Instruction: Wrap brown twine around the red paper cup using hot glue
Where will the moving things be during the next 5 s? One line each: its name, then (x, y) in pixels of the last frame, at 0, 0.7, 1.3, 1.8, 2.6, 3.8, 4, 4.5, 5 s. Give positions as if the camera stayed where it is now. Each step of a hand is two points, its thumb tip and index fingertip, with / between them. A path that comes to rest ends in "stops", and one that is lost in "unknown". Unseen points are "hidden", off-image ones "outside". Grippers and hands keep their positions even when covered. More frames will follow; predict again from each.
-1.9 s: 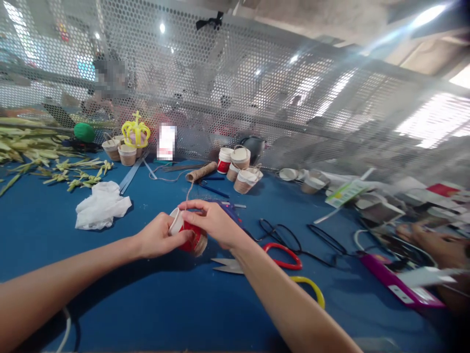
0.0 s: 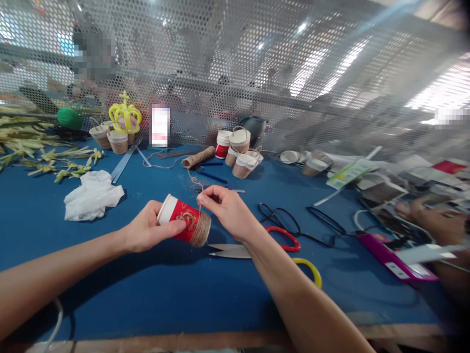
red paper cup partly wrapped in twine: (185, 221) (185, 220) (185, 221) (174, 203) (175, 204) (182, 200) (172, 208) (176, 206) (182, 217)
brown twine strand: (201, 201) (201, 200) (197, 195) (190, 184) (189, 184) (190, 184) (189, 186) (191, 189) (186, 182)
left hand: (190, 226)/(182, 231) (187, 226)/(179, 232) (188, 222)/(183, 227) (179, 191)/(184, 195) (181, 193)/(186, 195) (185, 202)/(189, 203) (180, 189)/(186, 197) (184, 200)/(189, 200) (191, 215)/(191, 219)
right hand: (198, 195)/(199, 203) (200, 194)/(201, 203) (196, 198)/(195, 207) (187, 206)/(189, 203) (188, 207)/(192, 207) (197, 193)/(202, 201) (190, 207)/(198, 211) (195, 199)/(199, 204) (196, 192)/(179, 194)

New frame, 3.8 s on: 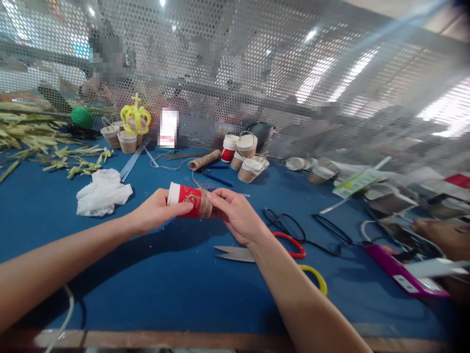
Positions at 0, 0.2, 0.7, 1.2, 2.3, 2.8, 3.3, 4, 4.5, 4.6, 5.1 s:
red paper cup partly wrapped in twine: (190, 201) (181, 209) (184, 207) (190, 218) (187, 219) (186, 215) (183, 210) stops
blue hot glue gun: (227, 195) (227, 195) (227, 195) (227, 195) (227, 195) (226, 196) (240, 188) (230, 213) (227, 221) (226, 220) (224, 225)
brown twine strand: (198, 185) (197, 188) (198, 190) (195, 184) (186, 181) stops
left hand: (194, 203)/(197, 204) (189, 190)/(194, 198) (192, 201)/(197, 202) (199, 216)/(198, 220) (194, 211)/(192, 220) (191, 207)/(192, 214) (191, 203)/(184, 214) (188, 202)/(193, 207) (188, 200)/(193, 206) (188, 200)/(194, 205) (188, 199)/(189, 207)
right hand: (205, 195)/(210, 203) (198, 208)/(206, 212) (203, 200)/(206, 206) (205, 194)/(188, 195) (216, 189)/(215, 188) (232, 205)/(232, 204) (228, 203)/(228, 206) (226, 232)/(221, 232) (223, 231)/(219, 234) (223, 229)/(219, 233) (220, 234)/(224, 239)

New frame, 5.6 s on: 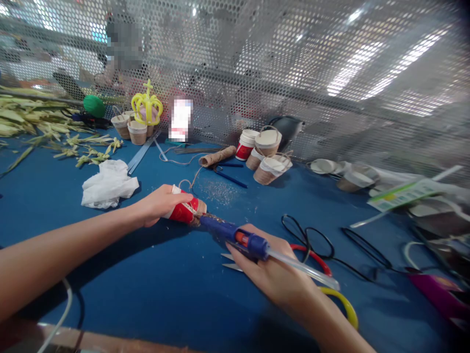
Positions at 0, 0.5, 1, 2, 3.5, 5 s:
blue hot glue gun: (237, 237) (243, 232) (247, 229) (250, 221) (239, 237) (249, 217)
left hand: (195, 198)/(194, 208) (198, 203)/(204, 208) (199, 205)/(200, 212) (199, 214)/(198, 220) (196, 200)/(197, 209) (197, 218)/(184, 225)
right hand: (232, 241)/(235, 250) (236, 236)/(235, 242) (241, 242)/(231, 240) (237, 232)/(261, 259) (235, 244)/(236, 249) (235, 228)/(247, 252)

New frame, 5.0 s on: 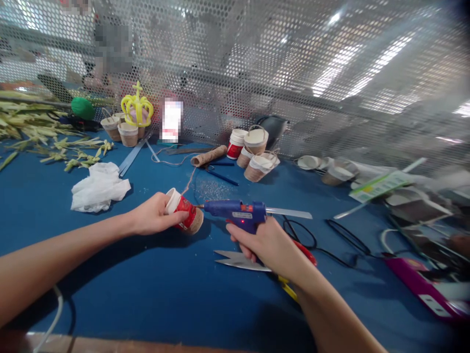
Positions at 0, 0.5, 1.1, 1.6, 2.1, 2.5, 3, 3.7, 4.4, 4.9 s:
red paper cup partly wrapped in twine: (184, 212) (185, 211) (186, 205) (193, 211) (196, 221) (189, 218) (184, 225) (190, 241) (194, 241) (193, 239)
blue hot glue gun: (238, 213) (242, 216) (246, 191) (230, 191) (234, 201) stops
brown twine strand: (189, 181) (189, 181) (189, 181) (189, 181) (197, 188) (218, 207) (220, 213) (213, 214) stops
left hand: (189, 217)/(177, 224) (190, 209)/(192, 217) (191, 204)/(185, 214) (197, 212)/(182, 220) (200, 224)/(185, 228) (198, 215)/(192, 217) (197, 215)/(195, 220) (201, 234)/(195, 239) (202, 243)/(195, 249) (199, 246)/(196, 249)
right hand: (226, 225)/(238, 247) (230, 229)/(245, 255) (236, 198)/(239, 207) (231, 194)/(237, 203) (191, 193)/(187, 198) (223, 184)/(222, 190) (227, 188)/(227, 195) (214, 193)/(217, 200) (209, 199)/(213, 207) (205, 206)/(206, 214)

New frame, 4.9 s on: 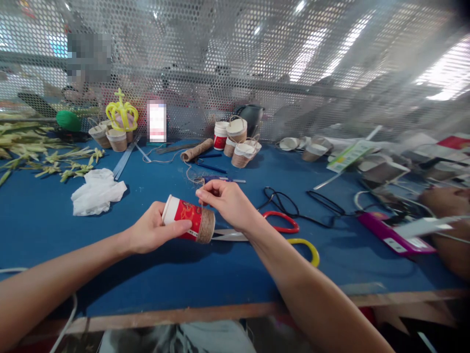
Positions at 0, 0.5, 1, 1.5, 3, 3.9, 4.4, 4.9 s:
red paper cup partly wrapped in twine: (189, 220) (189, 220) (176, 204) (174, 205) (182, 212) (174, 200) stops
blue hot glue gun: (223, 179) (223, 179) (223, 179) (223, 179) (223, 179) (233, 173) (221, 199) (217, 205)
brown twine strand: (202, 199) (198, 190) (184, 179) (183, 177) (173, 173) stops
left hand: (194, 224)/(192, 229) (193, 227)/(192, 231) (179, 190)/(186, 192) (180, 191)/(183, 194) (188, 202)/(184, 210) (179, 194)/(179, 202) (178, 193)/(181, 197) (178, 193)/(182, 196)
right hand: (196, 192)/(198, 199) (194, 195)/(196, 202) (192, 192)/(195, 198) (185, 205)/(193, 201) (202, 180)/(189, 189) (222, 187)/(227, 192) (216, 211)/(231, 224) (216, 213)/(225, 223)

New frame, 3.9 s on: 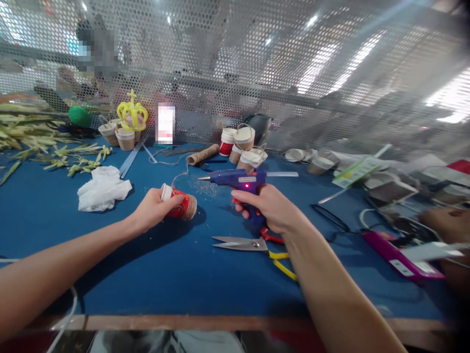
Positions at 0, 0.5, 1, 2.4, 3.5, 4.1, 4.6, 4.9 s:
blue hot glue gun: (241, 180) (227, 206) (223, 211) (228, 206) (230, 202) (229, 208) (225, 215) (228, 212)
left hand: (185, 197)/(183, 205) (184, 196)/(186, 200) (183, 196)/(186, 199) (187, 199)/(188, 206) (185, 206)/(177, 217) (187, 201)/(190, 206) stops
right hand: (229, 193)/(232, 199) (221, 218)/(235, 232) (221, 220)/(230, 231) (223, 216)/(234, 225) (223, 214)/(238, 231) (223, 220)/(242, 235) (223, 223)/(229, 234) (222, 223)/(234, 232)

